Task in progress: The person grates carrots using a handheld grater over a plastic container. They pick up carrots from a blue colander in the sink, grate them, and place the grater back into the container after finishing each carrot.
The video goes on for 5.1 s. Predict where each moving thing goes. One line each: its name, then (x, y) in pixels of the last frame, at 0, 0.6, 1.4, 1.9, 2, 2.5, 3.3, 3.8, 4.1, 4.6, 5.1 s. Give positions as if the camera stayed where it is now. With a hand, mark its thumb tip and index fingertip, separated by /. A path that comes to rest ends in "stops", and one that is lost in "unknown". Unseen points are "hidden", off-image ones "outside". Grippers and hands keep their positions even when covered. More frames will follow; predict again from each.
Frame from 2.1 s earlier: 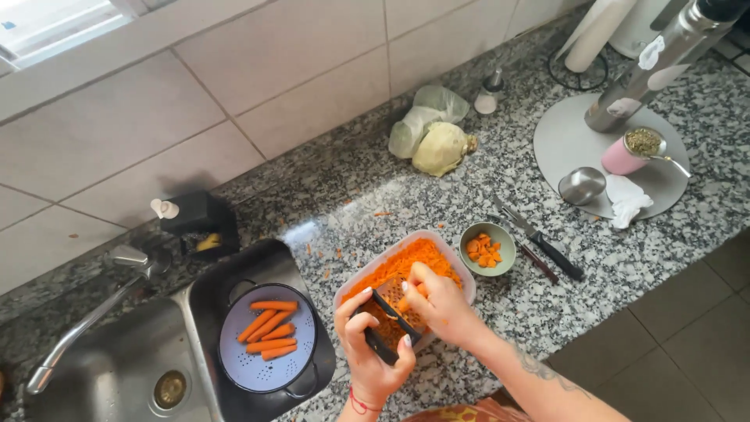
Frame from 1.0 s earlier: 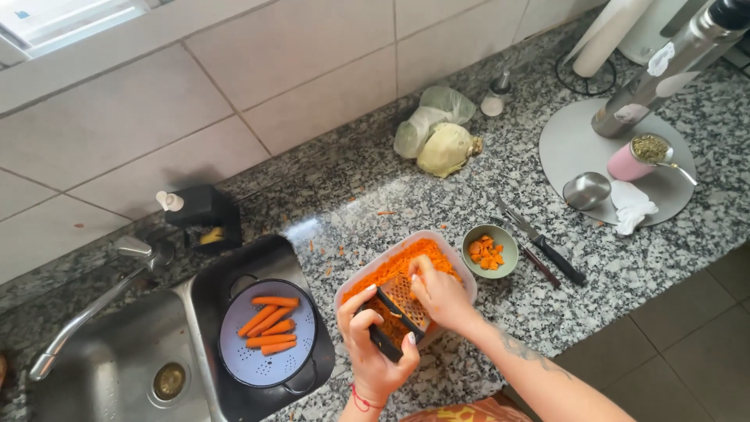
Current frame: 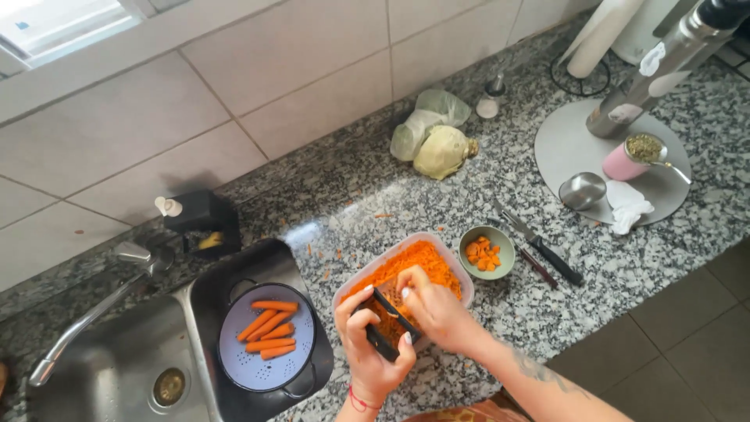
short carrot stub: (407, 303) (399, 307) (403, 308) (406, 309) (411, 306) (404, 311) hidden hidden hidden hidden (426, 299)
right hand: (403, 289)/(403, 294) (396, 292)/(396, 297) (402, 284)/(406, 285) (404, 294)/(417, 306) (408, 292)/(414, 300) (404, 298)/(406, 304) (407, 287)/(421, 297) (405, 288)/(419, 299) (407, 288)/(422, 298) (403, 291)/(420, 302) (423, 294)/(421, 293)

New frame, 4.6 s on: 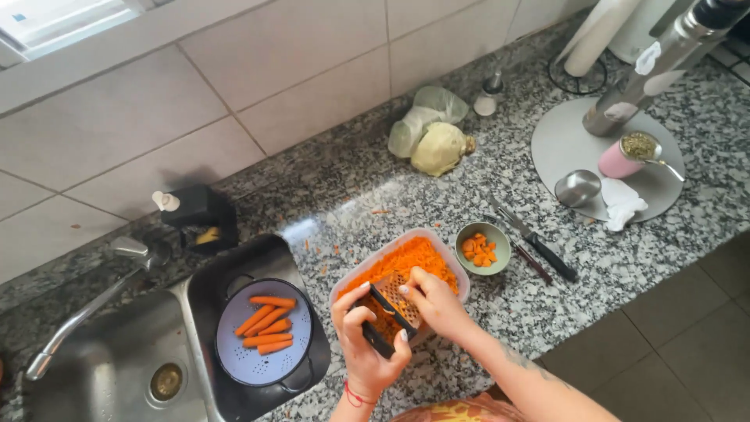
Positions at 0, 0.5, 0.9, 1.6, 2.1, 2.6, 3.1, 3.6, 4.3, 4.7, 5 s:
right hand: (400, 285)/(417, 295) (420, 288)/(418, 287) (411, 281)/(421, 291) (403, 283)/(417, 295) (404, 286)/(414, 295) (408, 286)/(417, 293) (406, 283)/(419, 294) (405, 286)/(418, 295) (401, 286)/(417, 297) (412, 297)/(409, 296) (414, 299)/(416, 299)

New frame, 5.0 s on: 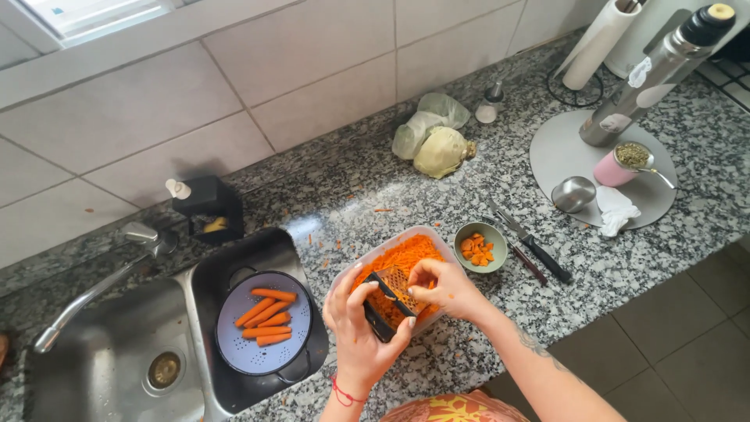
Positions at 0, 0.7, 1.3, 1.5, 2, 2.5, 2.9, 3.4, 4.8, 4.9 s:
whole peeled carrot: (273, 294) (273, 294) (265, 291) (263, 297) (357, 218) (466, 262) (463, 261) (469, 265) (465, 267) (463, 267)
left hand: (406, 315)/(379, 288) (250, 317)/(239, 312) (287, 300)/(289, 287) (285, 305)/(289, 299) (364, 225)/(358, 199) (337, 199)/(337, 194) (382, 199)/(381, 206) (380, 209)/(377, 206) (316, 253)/(323, 257) (319, 254)/(326, 258)
right hand: (412, 287)/(414, 287) (455, 254)/(448, 249) (415, 270)/(408, 249) (422, 273)/(418, 259) (349, 245)/(360, 212) (449, 265)/(449, 260) (444, 261)/(444, 257) (451, 266)/(451, 262) (446, 273)/(446, 269) (446, 274)/(445, 270)

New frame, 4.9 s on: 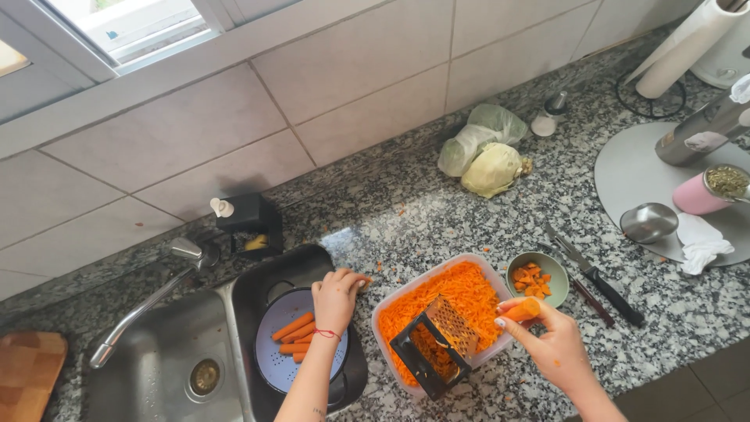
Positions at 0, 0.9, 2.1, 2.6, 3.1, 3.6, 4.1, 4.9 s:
whole peeled carrot: (520, 309) (530, 313) (535, 336) (512, 331) (516, 341) (491, 342) (474, 332) (470, 322)
left hand: (359, 279)/(366, 282) (380, 262)/(377, 272) (454, 340)/(444, 339) (488, 402)/(440, 298) (472, 389)/(441, 324) (480, 385)/(436, 348) (470, 378)/(429, 349) (475, 375)/(435, 347)
right hand: (502, 319)/(501, 313) (512, 321)/(509, 316) (530, 342)/(527, 327) (514, 338)/(502, 323) (513, 340)/(507, 337) (487, 338)/(496, 344) (468, 316)/(491, 340) (458, 309)/(479, 327)

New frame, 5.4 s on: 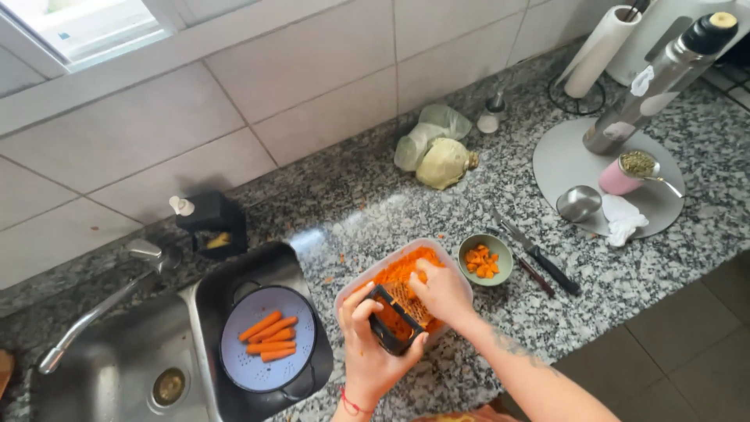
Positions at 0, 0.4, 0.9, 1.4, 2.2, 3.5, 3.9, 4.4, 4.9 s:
right hand: (411, 273)/(423, 285) (408, 275)/(418, 286) (403, 275)/(418, 290) (410, 280)/(420, 289) (406, 281)/(420, 294) (411, 278)/(434, 285) (409, 277)/(424, 282) (398, 281)/(417, 292) (411, 284)/(427, 290)

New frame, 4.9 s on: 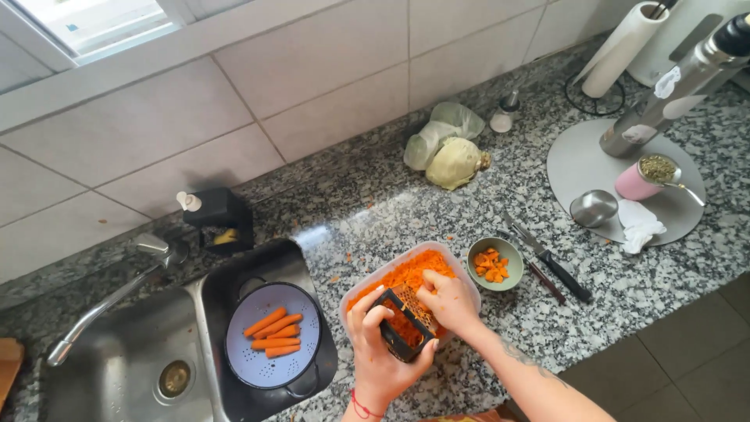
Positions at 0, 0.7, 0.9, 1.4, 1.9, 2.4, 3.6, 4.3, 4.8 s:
whole peeled carrot: (429, 292) (423, 300) (421, 303) (417, 310) hidden hidden hidden hidden hidden
right hand: (421, 289)/(437, 296) (413, 292)/(432, 299) (422, 287)/(435, 298) (418, 297)/(424, 305) (424, 293)/(435, 302) stops

